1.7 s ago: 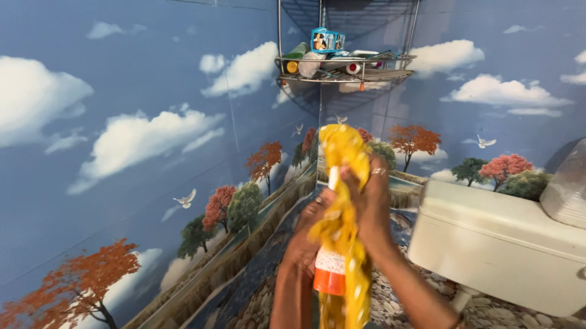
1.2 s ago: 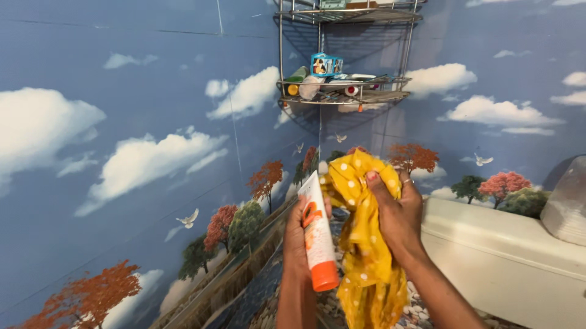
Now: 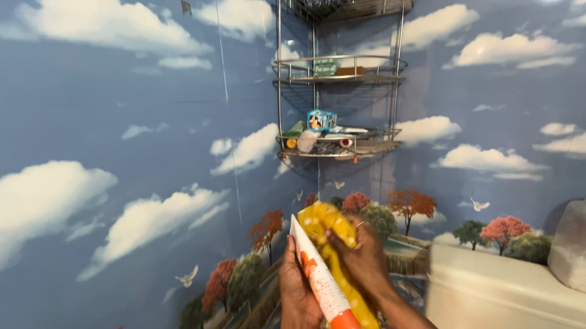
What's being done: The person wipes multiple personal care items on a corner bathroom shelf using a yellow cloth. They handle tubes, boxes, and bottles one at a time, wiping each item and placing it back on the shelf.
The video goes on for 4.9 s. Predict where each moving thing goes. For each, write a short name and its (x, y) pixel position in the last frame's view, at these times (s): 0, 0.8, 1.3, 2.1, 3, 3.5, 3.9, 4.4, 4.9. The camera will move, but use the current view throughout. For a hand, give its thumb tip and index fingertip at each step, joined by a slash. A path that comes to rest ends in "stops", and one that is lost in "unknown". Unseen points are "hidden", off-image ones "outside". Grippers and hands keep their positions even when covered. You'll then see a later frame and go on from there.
yellow polka-dot cloth: (333, 243) (288, 186) (256, 149) (354, 210) (384, 221) (400, 207) (400, 197) (396, 202) (402, 234)
white tube with orange cap: (320, 276) (293, 152) (357, 138) (371, 200) (432, 204) (449, 241) (446, 250) (450, 263) (445, 219)
left hand: (289, 235)/(310, 228) (250, 140)/(261, 138) (266, 128)/(260, 119) (358, 143)/(363, 148) (375, 166)/(372, 163) (443, 195)/(424, 164) (431, 181)/(413, 157) (436, 183)/(411, 160) (420, 235)/(402, 208)
right hand: (329, 234)/(336, 223) (303, 173)/(312, 157) (379, 121)/(379, 122) (362, 206)/(369, 174) (414, 212)/(425, 179) (454, 170)/(410, 173) (459, 185)/(414, 185) (457, 187)/(411, 190) (468, 168)/(428, 178)

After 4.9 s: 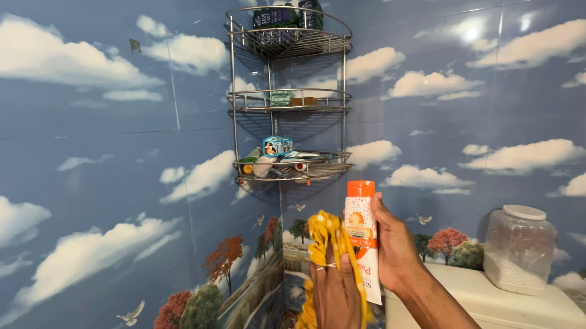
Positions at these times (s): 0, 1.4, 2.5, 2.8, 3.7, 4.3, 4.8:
yellow polka-dot cloth: (330, 256) (245, 216) (224, 98) (236, 105) (242, 111) stops
white tube with orange cap: (363, 239) (297, 155) (326, 31) (325, 51) (324, 77) (326, 76) (335, 76)
left hand: (344, 255)/(331, 232) (261, 191)/(247, 179) (246, 68)/(246, 50) (258, 79)/(245, 76) stops
right hand: (377, 193)/(349, 203) (302, 136)/(308, 113) (329, 25)/outside (322, 45)/(326, 20) (318, 69)/(323, 52) (324, 67)/(325, 50) (333, 66)/(330, 49)

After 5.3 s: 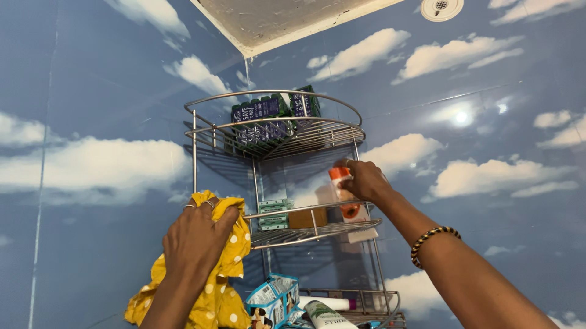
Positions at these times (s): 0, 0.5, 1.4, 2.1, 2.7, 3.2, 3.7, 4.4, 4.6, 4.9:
yellow polka-dot cloth: (209, 272) (210, 273) (202, 281) outside outside outside hidden hidden hidden hidden
white tube with orange cap: (350, 203) (355, 209) (352, 212) stops
white tube with green cap: (327, 316) (327, 316) (327, 316) (328, 316) (330, 305) outside outside outside outside hidden
left hand: (234, 208)/(214, 202) (232, 208)/(212, 201) (226, 212)/(210, 201) (209, 320)/(196, 275) outside/(192, 314) outside outside unknown
right hand: (338, 185)/(336, 163) (345, 191)/(350, 171) (341, 179)/(348, 165) (304, 314)/(327, 286) (335, 300)/(338, 283) outside unknown

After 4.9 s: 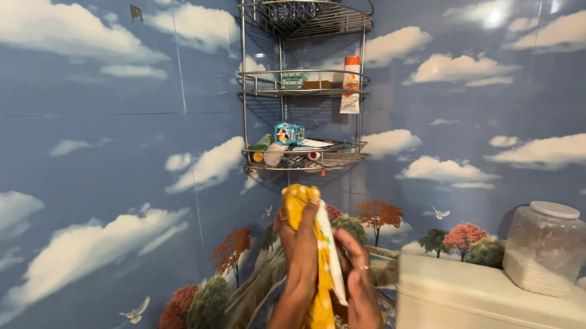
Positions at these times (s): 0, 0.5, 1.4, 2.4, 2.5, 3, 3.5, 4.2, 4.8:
yellow polka-dot cloth: (313, 247) (363, 268) (333, 277) outside outside outside outside outside outside
white tube with green cap: (330, 247) (376, 223) (374, 256) (375, 309) (373, 314) outside (350, 295) (353, 311) outside
left hand: (316, 203)/(315, 202) (379, 275)/(360, 244) (358, 241)/(330, 232) (328, 294)/(313, 291) (318, 296)/(309, 295) outside/(350, 327) (341, 311)/(328, 294) outside/(350, 315) (301, 327)/(296, 313)
right hand: (355, 265)/(341, 231) (398, 220)/(366, 215) (374, 240)/(370, 233) (414, 284)/(405, 259) (414, 291)/(404, 269) (404, 295)/(373, 280) (357, 314)/(337, 301) outside outside

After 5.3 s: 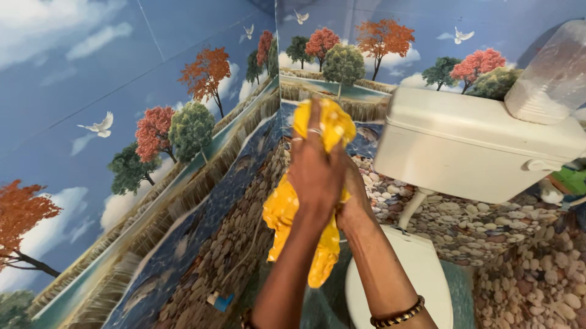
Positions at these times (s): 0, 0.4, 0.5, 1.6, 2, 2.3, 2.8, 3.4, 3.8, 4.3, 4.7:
yellow polka-dot cloth: (309, 196) (321, 203) (329, 217) (319, 213) (320, 214) (308, 214) (296, 196) (311, 196) (310, 189) (291, 194) (307, 196)
white tube with green cap: (329, 144) (344, 129) (364, 121) (364, 127) (380, 139) (368, 140) (340, 173) (348, 153) (344, 136) (339, 159) (338, 154)
left hand: (339, 149)/(311, 103) (323, 138)/(317, 145) (347, 166)/(330, 150) (358, 130)/(339, 131) (353, 177)/(349, 148) (321, 144)/(317, 133) (326, 118)/(317, 126) (331, 108)/(315, 97) (308, 91)/(302, 83) (319, 121)/(302, 118) (321, 108)/(320, 106)
right hand: (337, 146)/(319, 140) (356, 141)/(346, 134) (376, 136)/(350, 135) (373, 138)/(347, 129) (412, 123)/(385, 112) (405, 119)/(394, 111) (325, 169)/(334, 141) (339, 159)/(342, 126) (337, 146)/(343, 119) (332, 168)/(329, 133) (324, 164)/(326, 138)

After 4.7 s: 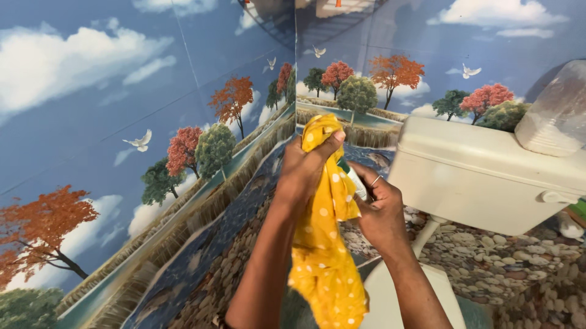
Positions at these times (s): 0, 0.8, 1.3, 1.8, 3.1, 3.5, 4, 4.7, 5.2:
yellow polka-dot cloth: (325, 219) (313, 218) (322, 217) (298, 221) (322, 206) (314, 212) (338, 235) (310, 216) (279, 207)
white tube with green cap: (354, 181) (350, 177) (359, 214) (320, 184) (338, 123) (332, 180) (353, 141) (328, 141) (324, 157)
left hand: (339, 139)/(338, 137) (324, 142)/(319, 131) (346, 153)/(343, 141) (298, 128)/(283, 127) (363, 141)/(323, 118) (285, 108)/(320, 109) (349, 162)/(350, 157) (330, 141)/(326, 140) (316, 166)/(316, 158)
right hand: (341, 190)/(343, 166) (341, 184)/(346, 158) (369, 164)/(333, 169) (318, 211)/(324, 167) (367, 165)/(360, 161) (355, 173)/(332, 175) (364, 143)/(374, 128) (344, 142)/(353, 128) (325, 105)/(323, 106)

